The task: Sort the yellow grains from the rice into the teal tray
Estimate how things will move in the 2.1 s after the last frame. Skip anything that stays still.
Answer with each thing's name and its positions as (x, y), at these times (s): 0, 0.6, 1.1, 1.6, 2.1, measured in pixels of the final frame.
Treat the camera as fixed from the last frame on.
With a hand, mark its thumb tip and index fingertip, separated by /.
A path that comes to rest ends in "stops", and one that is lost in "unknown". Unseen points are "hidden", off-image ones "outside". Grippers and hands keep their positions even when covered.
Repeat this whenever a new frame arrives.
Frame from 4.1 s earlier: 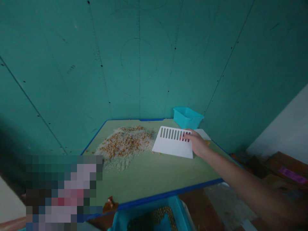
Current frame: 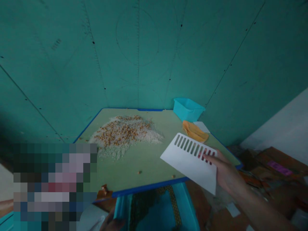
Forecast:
white slotted plastic scraper: (193, 160) (169, 158) (158, 160) (156, 172) (163, 168)
a few stray yellow grains: (156, 175) (156, 175) (144, 182) hidden hidden
right hand: (202, 155)/(202, 150) (180, 152)/(179, 148) (168, 152)/(168, 147) (168, 161)/(168, 155) (173, 157)/(174, 153)

